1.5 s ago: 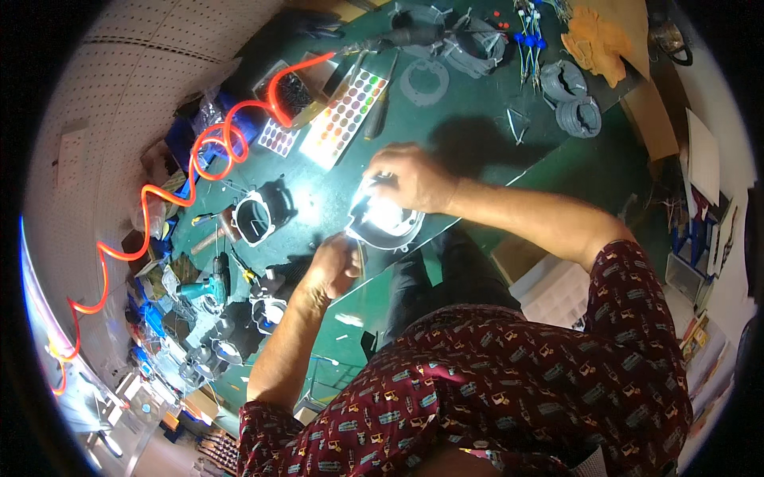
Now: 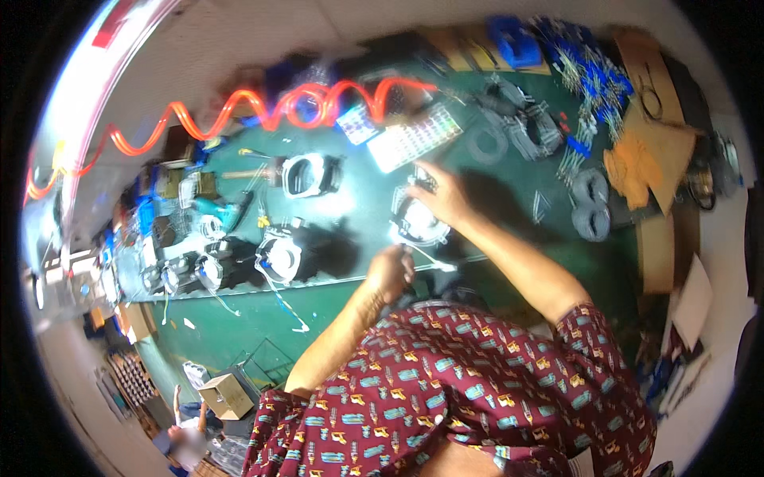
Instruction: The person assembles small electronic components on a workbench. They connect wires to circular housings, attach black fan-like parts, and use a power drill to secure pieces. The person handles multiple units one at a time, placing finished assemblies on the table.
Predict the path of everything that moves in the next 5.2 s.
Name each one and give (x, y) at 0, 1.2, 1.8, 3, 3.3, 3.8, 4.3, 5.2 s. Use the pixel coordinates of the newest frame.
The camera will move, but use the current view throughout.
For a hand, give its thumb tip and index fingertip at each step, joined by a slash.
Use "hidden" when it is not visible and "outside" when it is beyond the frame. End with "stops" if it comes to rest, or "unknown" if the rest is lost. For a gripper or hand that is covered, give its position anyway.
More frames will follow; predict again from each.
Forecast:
bunch of thin gray gaskets: (306, 174) (318, 167) (328, 162) (356, 172) (356, 168) (365, 166) (402, 190) (429, 200)
left hand: (400, 242)/(408, 252) (296, 166)/(292, 163) (309, 146)/(312, 148) (357, 146)/(356, 138) (349, 151)/(355, 138) (276, 157)/(291, 157) (292, 172)/(294, 161) (373, 202)/(376, 207)
right hand: (409, 191)/(415, 164) (533, 293)/(538, 289) (385, 174)/(389, 166) (358, 184)/(359, 184) (370, 174)/(366, 173) (389, 161)/(386, 163) (424, 189)/(420, 189) (451, 190)/(445, 194)

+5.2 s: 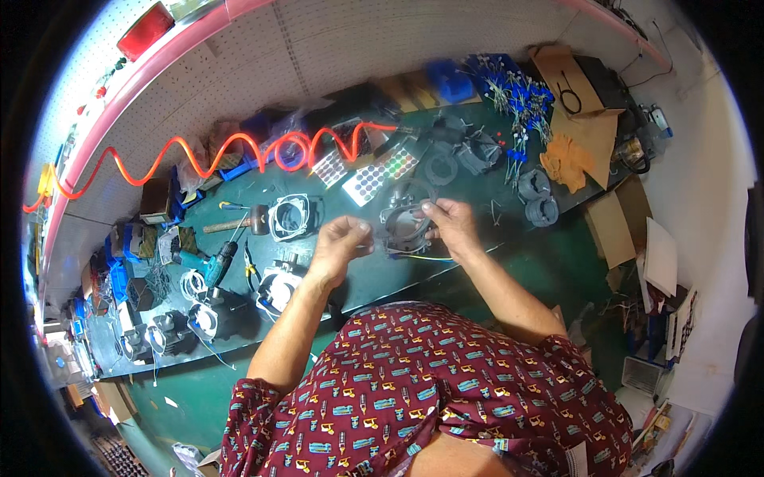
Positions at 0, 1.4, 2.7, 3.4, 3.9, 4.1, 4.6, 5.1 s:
bunch of thin gray gaskets: (408, 218) (424, 209) (445, 234) (444, 233) (458, 228) (497, 222) (460, 224) (363, 263)
thin gray gasket: hidden (422, 213) (407, 229) stops
left hand: (365, 225)/(367, 230) (384, 233)/(386, 226) (382, 245)/(378, 251) (382, 245)/(376, 251) (375, 246)/(371, 253) (389, 245)/(390, 246) (423, 251)/(421, 246) (287, 291)/(290, 292)
right hand: (425, 204)/(420, 210) (445, 203)/(435, 202) (423, 249)/(439, 225) (424, 246)/(438, 224) (447, 233)/(454, 221) (512, 212)/(505, 209) (490, 208)/(478, 204) (348, 266)/(351, 247)

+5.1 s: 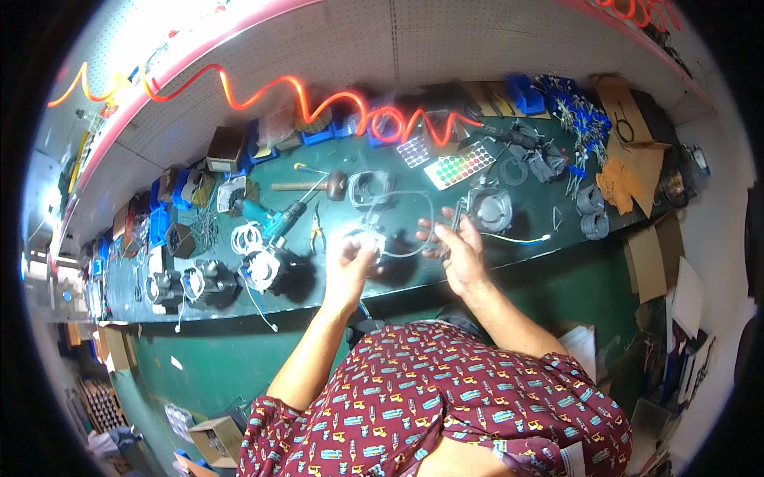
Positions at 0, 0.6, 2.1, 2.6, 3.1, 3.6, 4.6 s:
bunch of thin gray gaskets: (454, 229) (412, 272) (395, 270) (420, 264) (393, 266) (327, 278) (299, 291)
thin gray gasket: (402, 223) (364, 249) (368, 251) (374, 249) (361, 250) stops
thin gray gasket: hidden hidden hidden hidden hidden (312, 283) (266, 269)
left hand: (373, 245)/(374, 247) (336, 250)/(334, 257) (343, 255)/(339, 256) (352, 263)/(348, 266) (334, 273)/(339, 265) (297, 297)/(300, 292) (257, 263)/(261, 260)
right hand: (441, 228)/(443, 213) (378, 282)/(408, 254) (373, 278)/(395, 256) (399, 264)/(419, 246) (423, 257)/(407, 250) (348, 266)/(337, 260) (274, 293)/(301, 277)

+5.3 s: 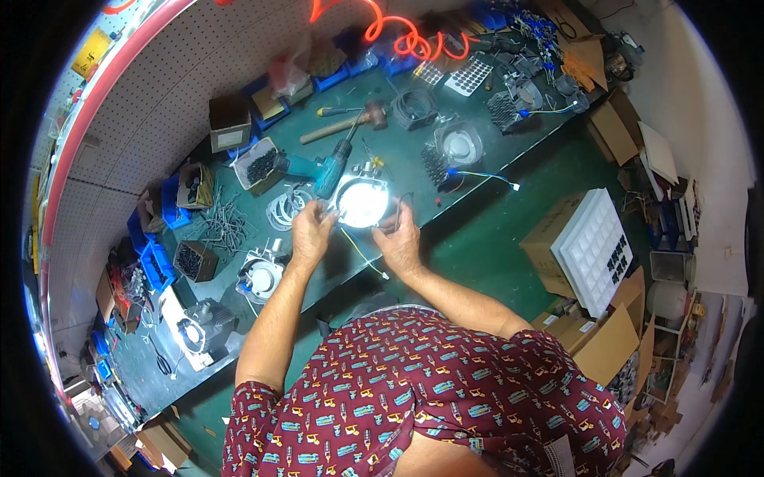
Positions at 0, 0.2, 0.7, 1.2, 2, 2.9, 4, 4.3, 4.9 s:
bunch of thin gray gaskets: (400, 211) (399, 212) (414, 197) (413, 202) (278, 291) (305, 261) (308, 272) (309, 268) (281, 279)
thin gray gasket: hidden hidden hidden hidden (266, 302) (273, 268) (270, 271) stops
round metal housing with wire: (261, 277) (261, 277) (261, 277) (261, 277) (261, 277) (276, 267) (270, 272) stops
left hand: (333, 214)/(326, 212) (333, 214)/(326, 216) (356, 224)/(352, 231) (348, 236)/(346, 232) (261, 316)/(259, 311) (248, 264)/(252, 267) (262, 285)/(262, 288) (261, 285)/(260, 287) (249, 299)/(256, 290)
right hand: (375, 229)/(394, 200) (374, 229)/(394, 200) (394, 212)/(409, 177) (438, 183)/(419, 181) (296, 266)/(285, 264) (295, 257)/(298, 250) (297, 286)/(301, 257) (301, 284)/(306, 253) (297, 251)/(283, 243)

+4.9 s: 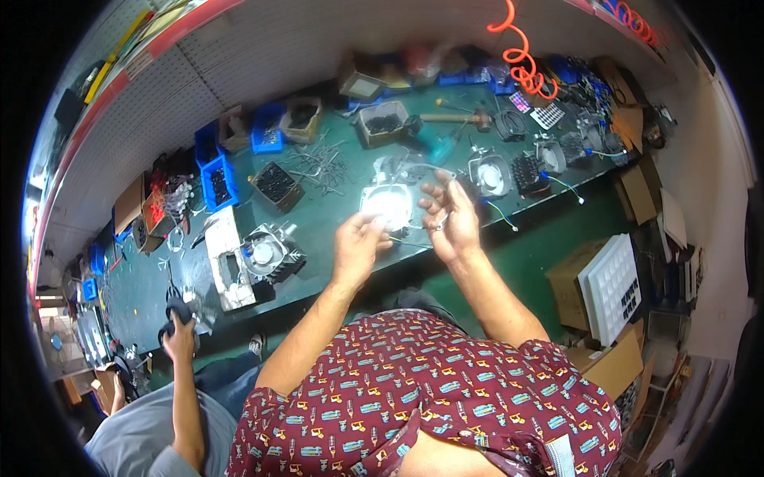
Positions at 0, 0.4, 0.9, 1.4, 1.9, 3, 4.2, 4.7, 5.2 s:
thin gray gasket: (424, 206) (322, 229) (219, 194) (258, 235) (264, 253) (263, 254) (263, 254) (263, 254) hidden
black round fan-like cover: hidden hidden hidden (187, 309) (187, 309) (187, 309) (192, 310) (172, 324) (224, 260)
left hand: (379, 219)/(382, 215) (302, 241)/(305, 244) (207, 227)/(216, 226) (242, 249)/(247, 251) (255, 269)/(256, 270) (286, 281)/(287, 289) (194, 312)/(201, 314) (175, 329)/(178, 317) (228, 261)/(234, 257)
right hand: (454, 183)/(436, 176) (359, 212)/(351, 198) (288, 251)/(302, 231) (288, 227)/(290, 213) (294, 276)/(298, 267) (296, 269)/(304, 266) (298, 270)/(304, 265) (293, 276)/(296, 270) (290, 275)/(295, 270)

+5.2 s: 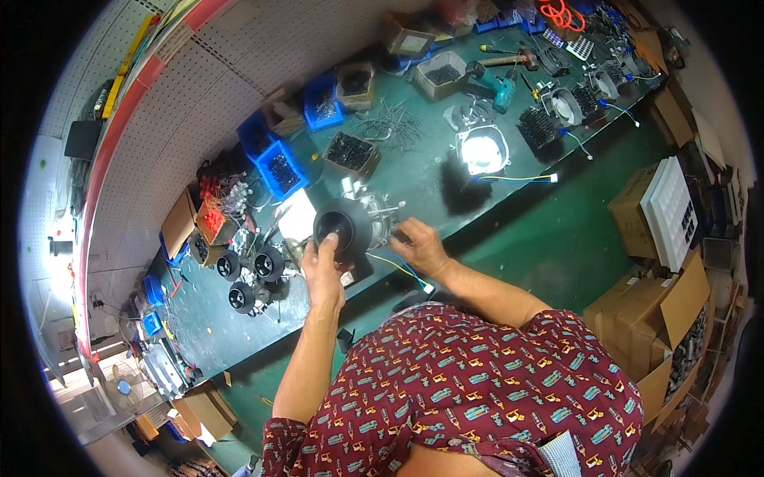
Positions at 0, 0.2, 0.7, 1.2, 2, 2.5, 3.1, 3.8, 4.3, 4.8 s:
black round fan-like cover: (341, 229) (349, 221) (361, 214) (357, 219) stops
black round fan-like cover: (269, 264) (269, 264) (269, 264) (269, 264) (276, 257) (247, 272) (515, 178) (493, 122) (488, 134) (491, 133)
left hand: (330, 236)/(332, 232) (335, 226)/(337, 227) (329, 228)/(340, 232) (359, 251)/(352, 243) (278, 258)/(280, 262) (249, 286)/(232, 269) (475, 198)/(515, 162) (467, 123)/(460, 119) (466, 131)/(461, 133) (468, 126)/(464, 131)
right hand: (395, 239)/(400, 233) (394, 239)/(399, 233) (396, 240)/(399, 229) (400, 234)/(405, 227) (411, 231)/(417, 223) (427, 232)/(430, 228) (489, 185)/(468, 173) (534, 121)/(522, 117) (495, 178)/(496, 166) (492, 178)/(493, 166)

